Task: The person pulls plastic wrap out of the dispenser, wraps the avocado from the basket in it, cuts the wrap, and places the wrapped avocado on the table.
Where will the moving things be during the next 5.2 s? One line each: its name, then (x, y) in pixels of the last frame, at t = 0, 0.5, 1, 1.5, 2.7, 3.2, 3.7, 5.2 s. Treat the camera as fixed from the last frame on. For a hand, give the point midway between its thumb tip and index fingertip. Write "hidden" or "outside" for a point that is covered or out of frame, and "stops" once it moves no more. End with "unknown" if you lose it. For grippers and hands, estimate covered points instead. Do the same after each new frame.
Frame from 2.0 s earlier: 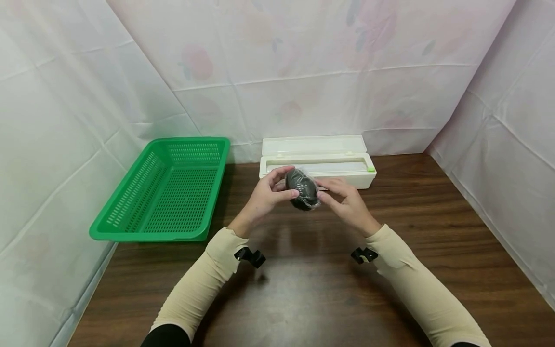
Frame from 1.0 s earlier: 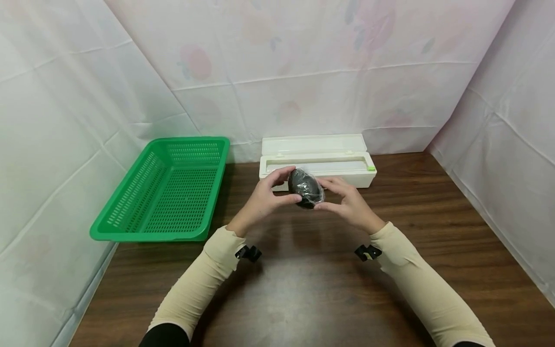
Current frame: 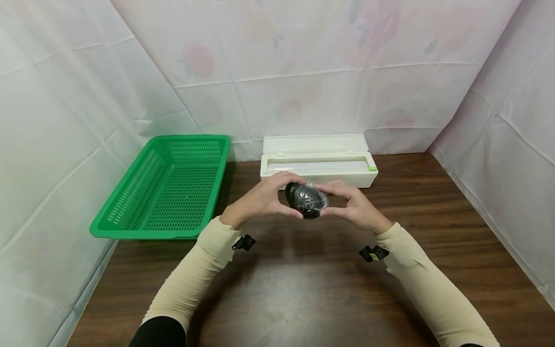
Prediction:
avocado in clear plastic wrap: (305, 200) (303, 204) (303, 207) (302, 206) (307, 185) (306, 184) (308, 185) (300, 192)
left hand: (298, 201) (299, 207) (301, 209) (298, 209) (295, 185) (293, 183) (296, 184) (294, 191)
right hand: (310, 200) (309, 205) (308, 206) (305, 210) (306, 191) (304, 191) (306, 192) (309, 189)

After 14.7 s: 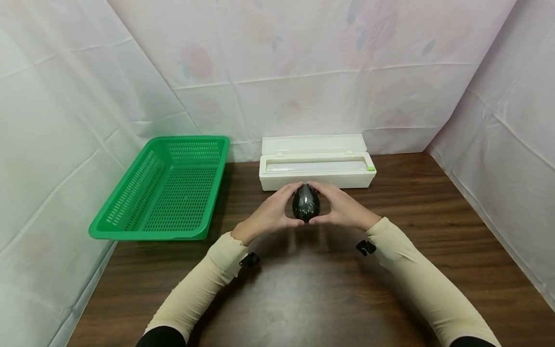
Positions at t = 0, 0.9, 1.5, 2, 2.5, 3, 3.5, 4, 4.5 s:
avocado in clear plastic wrap: (305, 203) (303, 207) (305, 214) stops
left hand: (296, 203) (296, 208) (296, 214) (295, 217) (294, 216) (294, 215) (294, 213) (295, 210) unknown
right hand: (301, 203) (298, 208) (298, 214) (298, 216) (298, 215) (298, 213) (298, 212) (301, 209) unknown

